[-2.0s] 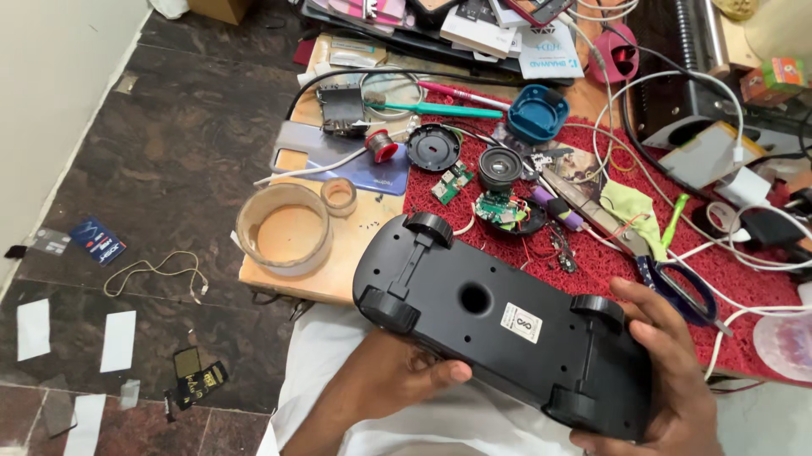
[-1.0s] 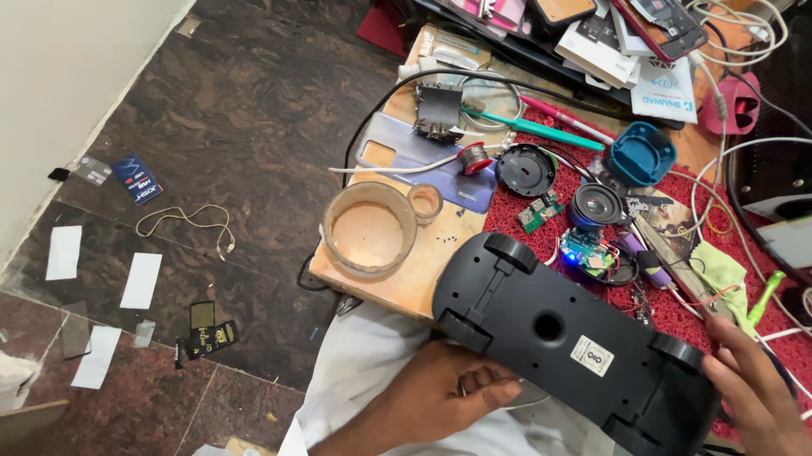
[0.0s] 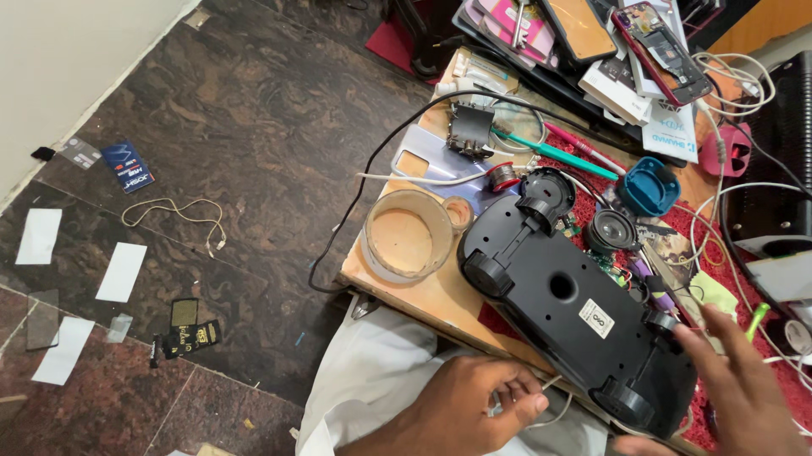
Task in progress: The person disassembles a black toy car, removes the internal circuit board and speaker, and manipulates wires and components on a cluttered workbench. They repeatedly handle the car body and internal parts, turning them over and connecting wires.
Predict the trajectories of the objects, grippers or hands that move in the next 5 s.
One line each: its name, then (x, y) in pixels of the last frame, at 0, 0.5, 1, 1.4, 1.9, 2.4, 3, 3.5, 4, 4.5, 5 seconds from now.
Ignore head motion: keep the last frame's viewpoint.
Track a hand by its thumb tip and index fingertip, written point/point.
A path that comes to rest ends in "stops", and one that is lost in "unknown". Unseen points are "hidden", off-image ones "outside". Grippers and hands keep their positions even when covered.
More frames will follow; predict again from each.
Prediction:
small round speaker driver: (612, 231) (612, 231) (612, 231) (612, 231) (599, 233) (613, 215) (652, 200) (721, 209) (749, 238) (783, 266) (769, 274)
left hand: (540, 405)/(533, 400) (502, 392)/(498, 380) (424, 362)/(428, 352) (443, 273)/(446, 250) (472, 321)/(463, 276) (440, 344)/(443, 303) (686, 268)/(653, 230) (721, 263)/(708, 218) (786, 280)/(778, 262) (801, 277)/(787, 267) (793, 278)/(795, 266)
right hand: (629, 439)/(689, 334) (807, 360)/outside outside (783, 454)/(799, 417) (604, 262)/(613, 207) (645, 212)/(624, 197) (721, 195)/(676, 197) outside/(776, 201) outside/(799, 244) outside/(802, 277) outside/(793, 289)

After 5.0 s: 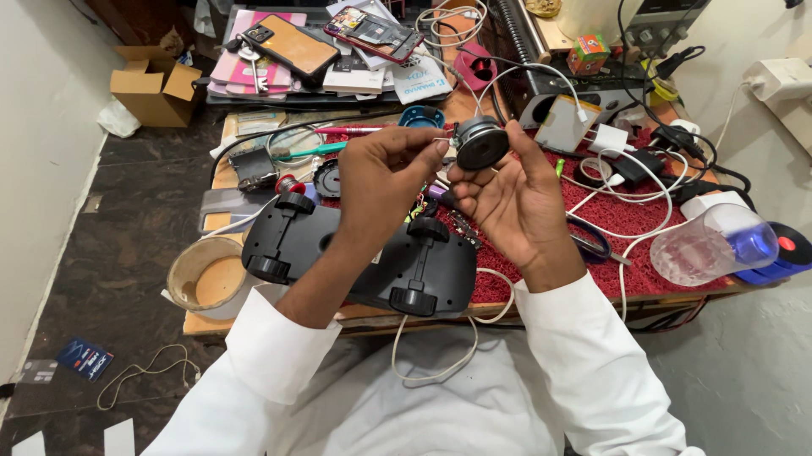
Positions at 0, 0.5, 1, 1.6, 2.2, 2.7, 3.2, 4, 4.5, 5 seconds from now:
black toy car: (374, 257) (374, 257) (374, 257) (374, 257) (374, 257) (374, 257) (374, 257) (374, 257) (374, 257) (357, 242)
small round speaker driver: (481, 143) (474, 159) (487, 165) (531, 189) (515, 174) (514, 157) (514, 163) (513, 163) (499, 156) (499, 156)
left hand: (442, 143)/(445, 133) (454, 150)/(461, 137) (451, 166)/(458, 150) (343, 251)/(346, 234) (353, 255)/(352, 249) (347, 269)/(366, 257) (343, 230)/(345, 227) (343, 171)/(356, 163) (218, 320)/(110, 254) (272, 309)/(143, 283)
right hand: (521, 126)/(467, 148) (512, 145)/(464, 165) (523, 166)/(490, 157) (544, 202)/(544, 173) (517, 197)/(516, 160) (509, 170)/(512, 147) (503, 181)/(518, 153) (502, 179)/(525, 131) unknown

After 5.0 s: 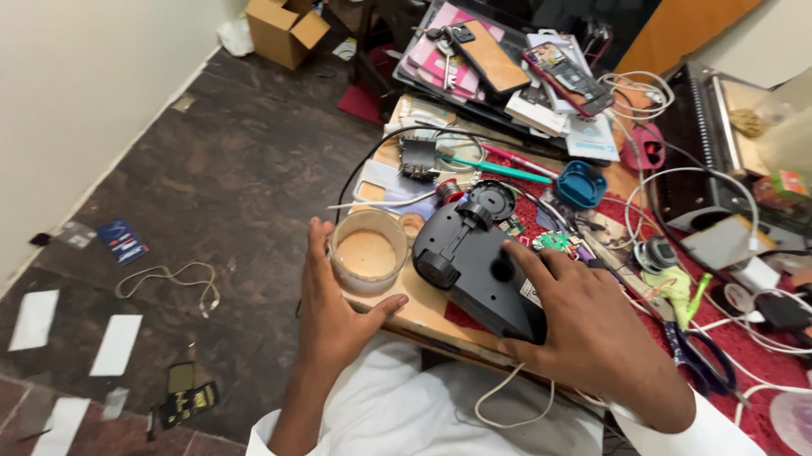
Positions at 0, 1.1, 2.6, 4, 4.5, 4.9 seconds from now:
black toy car: (518, 281) (558, 12) outside outside outside outside
white cable with thin wire ends: (510, 424) (642, 211) (635, 325) (600, 338) (611, 336) (614, 344)
left hand: (405, 301)/(313, 223) (398, 282)/(310, 234) (382, 291)/(308, 249) (552, 314)/(563, 310) (583, 323)/(594, 305) (581, 317)/(612, 301)
right hand: (505, 349)/(512, 238) (537, 9)/outside outside outside outside outside

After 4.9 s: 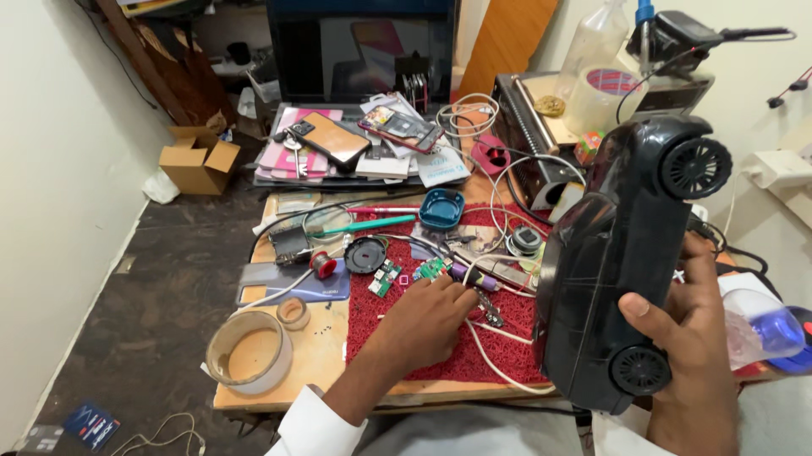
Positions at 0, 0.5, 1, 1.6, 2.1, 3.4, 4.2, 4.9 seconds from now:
black toy car: (622, 260) (607, 261) (599, 252) (536, 189) (470, 160) (316, 110) (329, 114) (322, 110)
white cable with thin wire ends: (485, 342) (479, 344) (477, 342) (486, 349) (492, 328) (380, 217) (374, 226) (376, 214)
left hand: (451, 331)/(466, 306) (427, 337)/(457, 318) (427, 331)/(462, 300) (441, 314)/(464, 286) (416, 323)/(440, 281) (408, 339)/(401, 309) (408, 335)/(398, 336) (408, 345)/(400, 348)
right hand: (623, 297)/(655, 229) (614, 302)/(643, 228) (600, 297)/(622, 232) (550, 211)/(559, 162) (468, 158)/(483, 122) (322, 75)/(304, 94) (331, 75)/(357, 70) (312, 121)/(344, 82)

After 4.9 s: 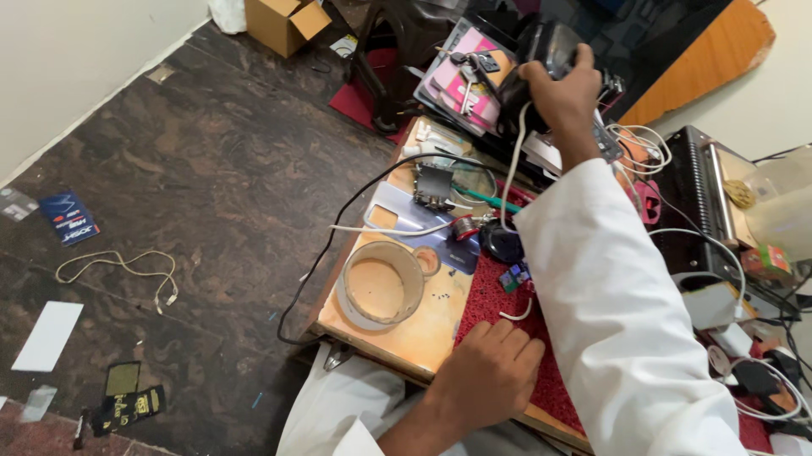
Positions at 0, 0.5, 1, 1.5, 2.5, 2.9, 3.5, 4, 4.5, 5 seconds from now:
black toy car: (539, 63) (528, 48) (521, 80) stops
white cable with thin wire ends: (507, 196) (502, 186) (527, 228) (527, 228) (541, 240) (547, 240) (547, 245) (551, 242) (567, 246) (569, 249)
left hand: (532, 366)/(524, 365) (530, 365)/(521, 363) (532, 363)/(526, 355) (534, 355)/(531, 346) (562, 349)/(566, 334) (566, 349)/(566, 332) (561, 341)/(562, 329) (554, 338)/(553, 327) (555, 349)/(558, 338) (549, 344)/(550, 334)
right hand: (525, 69)/(578, 46) (494, 62)/(554, 39) (679, 24)/(710, 30) (790, 399)/(790, 384) (550, 355)/(560, 356) (559, 351)/(562, 353) (558, 353)/(559, 354) (557, 353)/(560, 354) (562, 358)/(569, 354) outside

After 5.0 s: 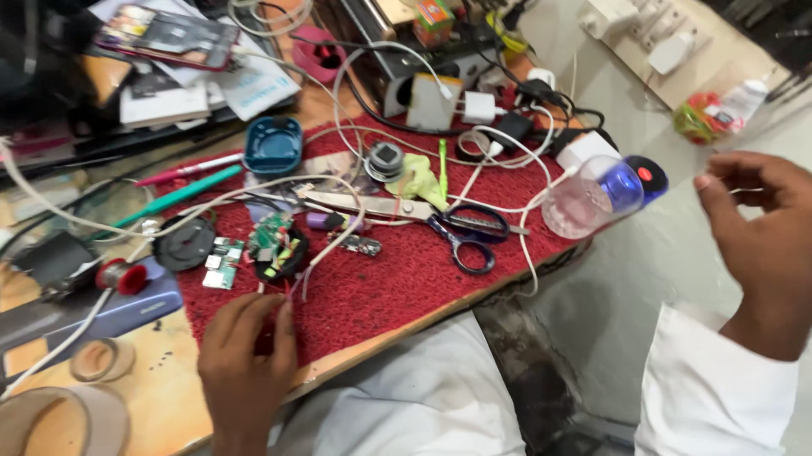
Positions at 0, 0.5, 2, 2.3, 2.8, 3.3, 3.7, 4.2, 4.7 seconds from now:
small round speaker driver: (384, 161) (384, 161) (352, 289) (333, 304) (346, 311) stops
left hand: (284, 309)/(275, 300) (273, 303)/(264, 295) (262, 310)/(254, 305) (266, 310)/(257, 303) (271, 306)/(264, 289) (279, 296)/(270, 286) (279, 292)/(272, 280) (279, 295)/(271, 279) (292, 293)/(287, 279)
right hand: (695, 184)/(710, 169) (391, 220)/(381, 201) (352, 320)/(354, 232) (336, 331)/(346, 247) (346, 319)/(329, 264) (301, 295)/(299, 283) (313, 288)/(309, 281) (318, 287)/(314, 278) (315, 290)/(304, 283)

